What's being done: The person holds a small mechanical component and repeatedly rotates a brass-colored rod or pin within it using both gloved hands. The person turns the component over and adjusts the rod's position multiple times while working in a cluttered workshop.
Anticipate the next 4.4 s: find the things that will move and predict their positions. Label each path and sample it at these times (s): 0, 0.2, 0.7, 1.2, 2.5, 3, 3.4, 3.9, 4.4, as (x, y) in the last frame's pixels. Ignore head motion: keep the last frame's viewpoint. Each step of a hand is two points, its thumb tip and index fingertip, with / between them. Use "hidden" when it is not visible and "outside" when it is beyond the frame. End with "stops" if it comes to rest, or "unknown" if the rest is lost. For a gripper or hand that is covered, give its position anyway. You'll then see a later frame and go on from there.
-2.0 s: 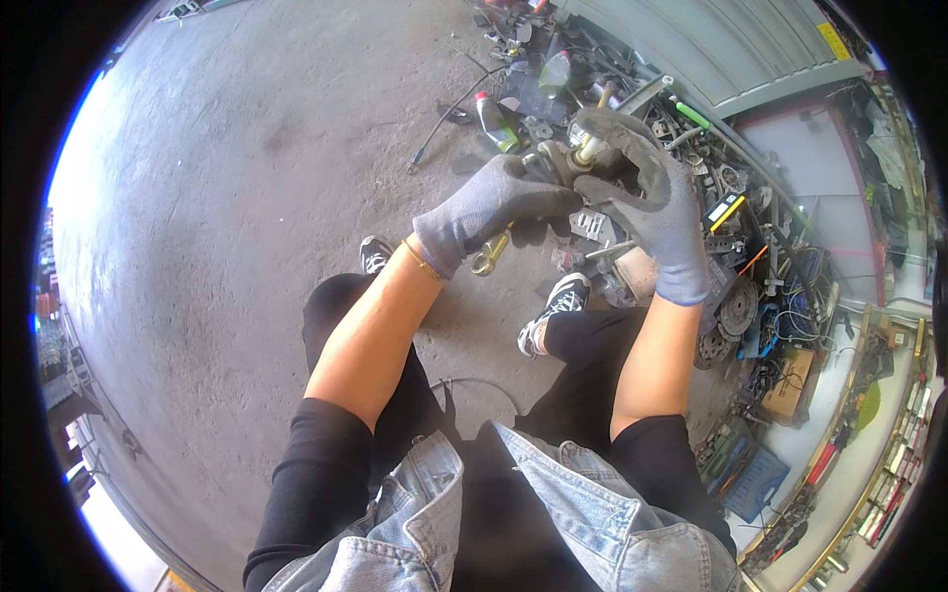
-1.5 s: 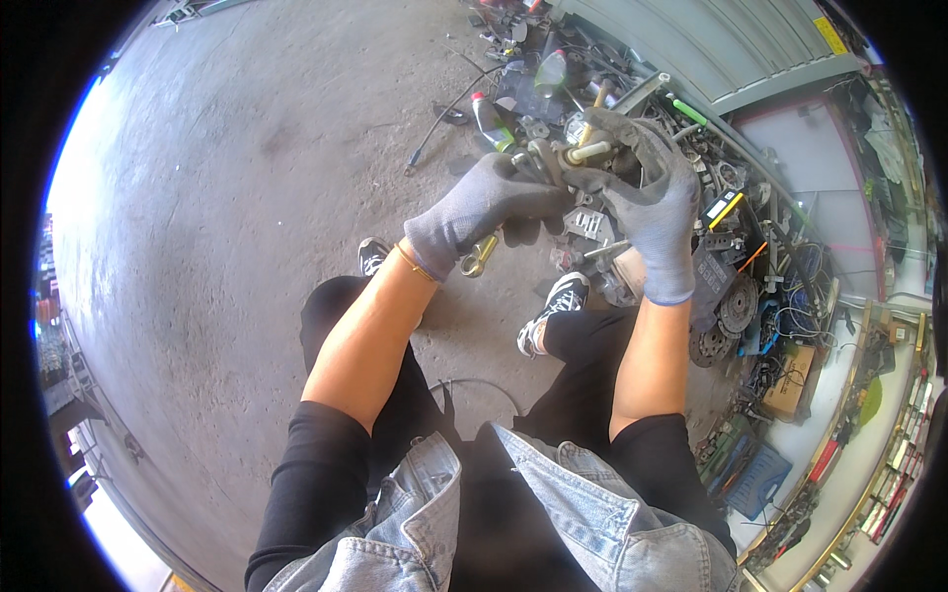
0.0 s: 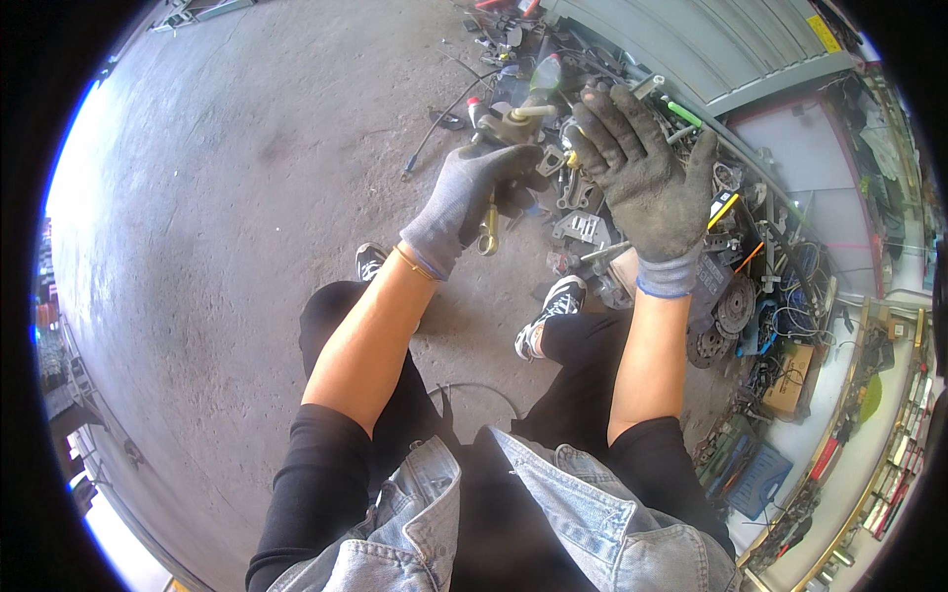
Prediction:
gray metal component with bent rod: (508, 133) (512, 139) (556, 173) (573, 218) (569, 188) (551, 160) (551, 160) (546, 161) (565, 184)
brass-colored wrench: (490, 228) (488, 234) (479, 254) (457, 262) (500, 271) (485, 250) (491, 251) (486, 246) (488, 261)
left hand: (530, 148)/(534, 152) (538, 158)/(539, 168) (559, 202)/(556, 212) (548, 254)/(560, 248) (573, 221)/(564, 222) (555, 191)/(547, 202) (559, 189)/(549, 195) (556, 189)/(551, 204) (579, 217)/(567, 229)
right hand: (710, 133)/(619, 88) (661, 132)/(615, 101) (618, 164)/(606, 142) (614, 250)/(597, 177) (591, 142)/(602, 100) (578, 172)/(577, 126) (577, 169)/(593, 129) (581, 189)/(583, 139) (581, 218)/(572, 153)

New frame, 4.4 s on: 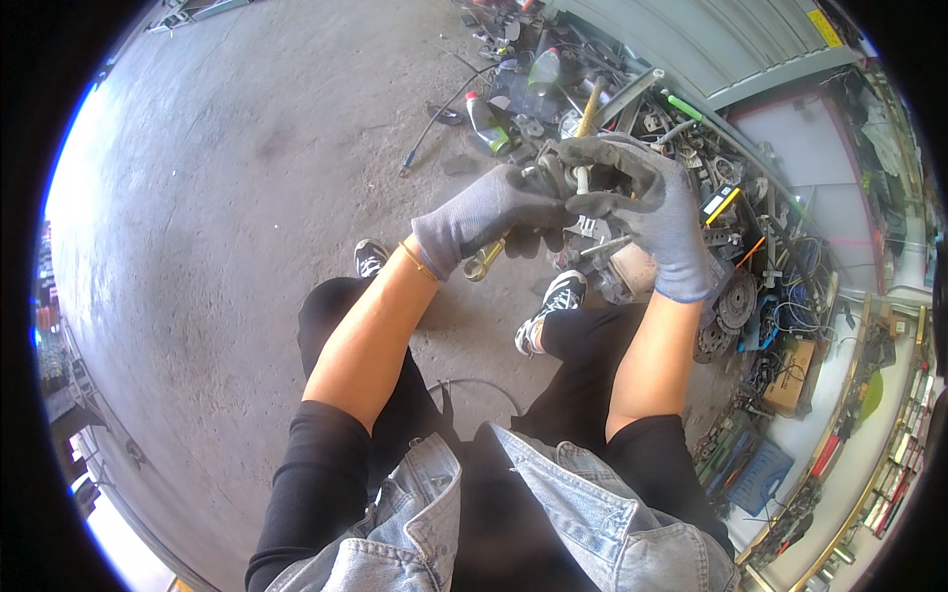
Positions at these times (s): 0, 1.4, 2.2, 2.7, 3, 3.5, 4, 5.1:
gray metal component with bent rod: (563, 178) (559, 167) (543, 168) (553, 173) (559, 180) (567, 186) (564, 170) (555, 172)
left hand: (578, 210)/(565, 223) (561, 197)/(567, 207) (550, 195)/(546, 215) (564, 208)/(559, 216) (571, 221)/(567, 223) (568, 235)/(563, 228) (568, 216)/(567, 212) (558, 207)/(552, 209)
right hand: (580, 212)/(570, 146) (576, 184)/(571, 129) (552, 186)/(544, 141) (577, 190)/(579, 129) (574, 177)/(567, 149) (586, 133)/(583, 100) (573, 185)/(570, 127) (587, 188)/(587, 163)

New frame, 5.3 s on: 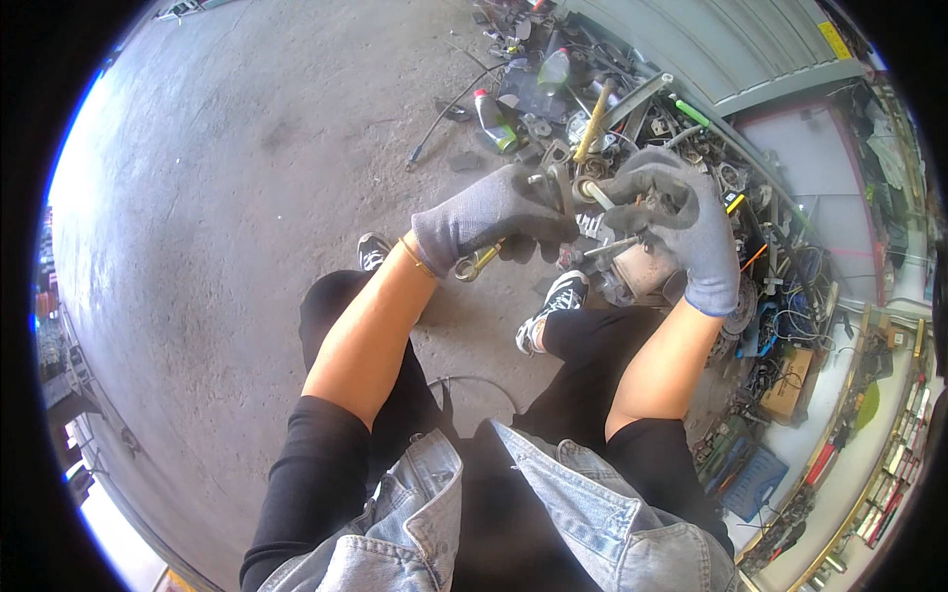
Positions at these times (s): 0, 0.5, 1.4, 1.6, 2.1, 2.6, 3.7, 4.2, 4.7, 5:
gray metal component with bent rod: (575, 192) (574, 185) (579, 189) (578, 175) (567, 165) (571, 173) (582, 194) (569, 169) (561, 165) (549, 162)
brass-colored wrench: (478, 260) (490, 262) (482, 262) (487, 254) (485, 249) (478, 255) (499, 268) (489, 256) (485, 250) (496, 250)
left hand: (573, 229)/(570, 227) (584, 229)/(584, 225) (578, 229)/(574, 228) (578, 219)/(577, 216) (576, 202)/(568, 205) (569, 215)/(572, 213) (582, 246)/(581, 240) (575, 209)/(571, 212) (568, 199)/(558, 205) (561, 188)/(554, 198)
right hand: (621, 225)/(609, 173) (571, 212)/(567, 155) (605, 155)/(592, 115) (594, 191)/(589, 138) (593, 184)/(605, 137) (617, 208)/(616, 148) (600, 147)/(593, 116) (586, 200)/(583, 137) (586, 177)/(597, 133) (568, 183)/(562, 138)

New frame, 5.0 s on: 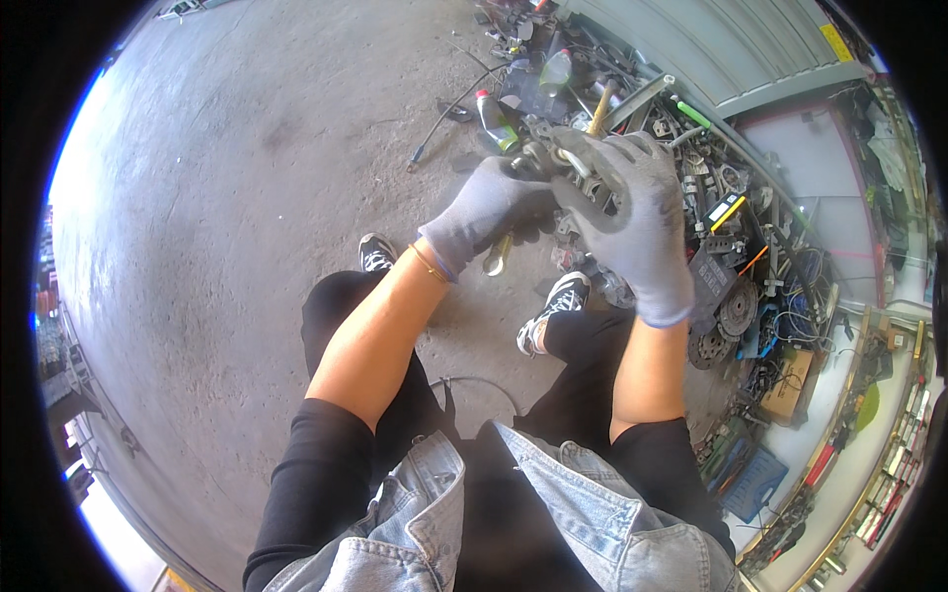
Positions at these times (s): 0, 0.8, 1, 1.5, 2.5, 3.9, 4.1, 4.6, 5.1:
gray metal component with bent rod: (552, 164) (576, 187) (573, 189) (572, 182) (549, 159) (584, 200) (590, 200) (588, 192) (587, 190)
brass-colored wrench: (499, 252) (497, 269) (510, 271) (492, 261) (489, 248) (508, 275) (508, 274) (491, 268) (491, 264)
left hand: (564, 190)/(557, 200) (589, 227)/(580, 232) (594, 229)/(577, 232) (578, 221)/(564, 221) (564, 195)/(552, 207) (602, 243)/(589, 243) (588, 240)/(585, 244) (588, 234)/(581, 241) (588, 230)/(585, 232)
right hand: (572, 185)/(566, 140) (577, 192)/(575, 142) (576, 153)/(574, 117) (599, 153)/(581, 118) (588, 181)/(589, 135) (603, 156)/(591, 117) (615, 162)/(607, 129) (594, 213)/(595, 148) (594, 204)/(611, 138)

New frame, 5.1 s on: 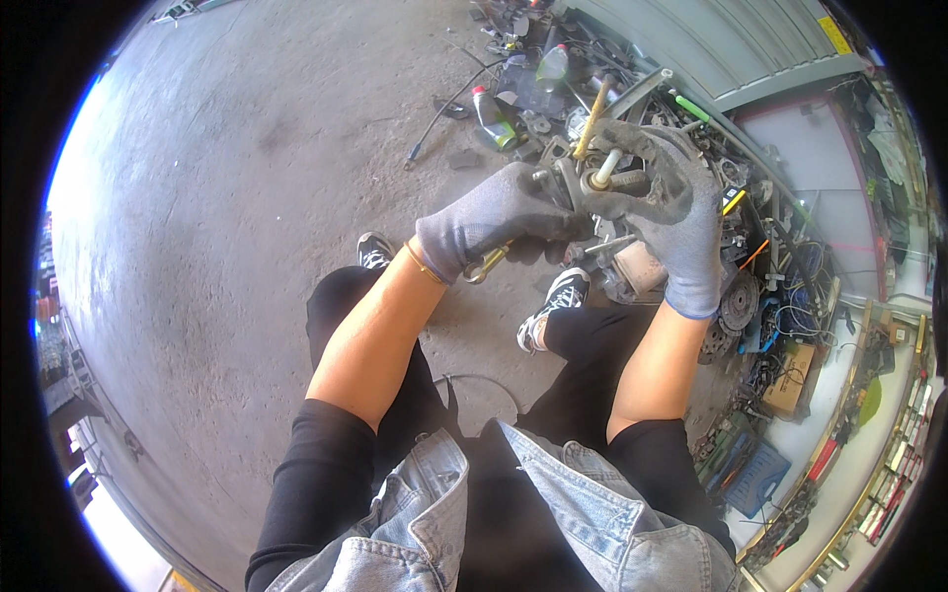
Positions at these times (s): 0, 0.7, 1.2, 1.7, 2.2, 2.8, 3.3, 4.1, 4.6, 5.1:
gray metal component with bent rod: (584, 186) (551, 157) (586, 205) (570, 196) (568, 188) (581, 208) (562, 169) (576, 193) (568, 180) (568, 184)
brass-colored wrench: (487, 262) (500, 247) (491, 272) (498, 271) (506, 269) (472, 268) (482, 250) (477, 264) (487, 260) (493, 266)
left hand: (585, 227)/(583, 229) (571, 189)/(561, 204) (591, 245)/(590, 237) (589, 226)/(587, 232) (585, 222)/(576, 236) (581, 249)/(579, 248) (573, 203)/(559, 214) (580, 236)/(569, 230) (582, 222)/(571, 224) (565, 234)/(574, 230)
right hand: (591, 200)/(608, 133) (596, 173)/(596, 124) (603, 209)/(591, 162) (580, 190)/(579, 154) (581, 157)/(570, 125) (594, 245)/(578, 151) (584, 184)/(598, 145) (596, 214)/(588, 143) (555, 171)/(567, 130) (582, 142)/(575, 117)

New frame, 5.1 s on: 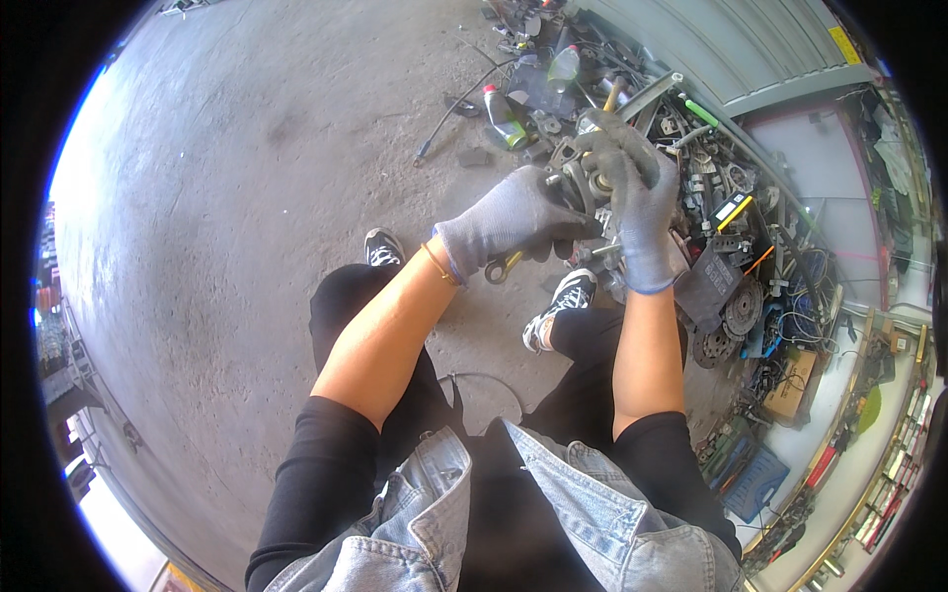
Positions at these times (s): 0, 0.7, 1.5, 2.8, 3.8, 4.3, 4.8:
gray metal component with bent rod: (582, 185) (584, 182) (567, 160) (576, 179) (577, 160) stops
brass-colored wrench: (505, 265) (496, 259) (500, 249) (509, 261) (496, 242) (494, 245) (503, 240)
left hand: (579, 235)/(587, 232) (595, 225)/(578, 223) (575, 197)/(567, 205) (601, 217)/(589, 221) (591, 204)/(577, 209) (587, 203)/(576, 210) (591, 195)/(590, 204)
right hand: (597, 144)/(591, 119) (627, 166)/(597, 131) (599, 152)/(604, 140) (574, 165)/(581, 123) (612, 141)/(601, 108) (596, 173)/(599, 125) (596, 172)/(602, 122)

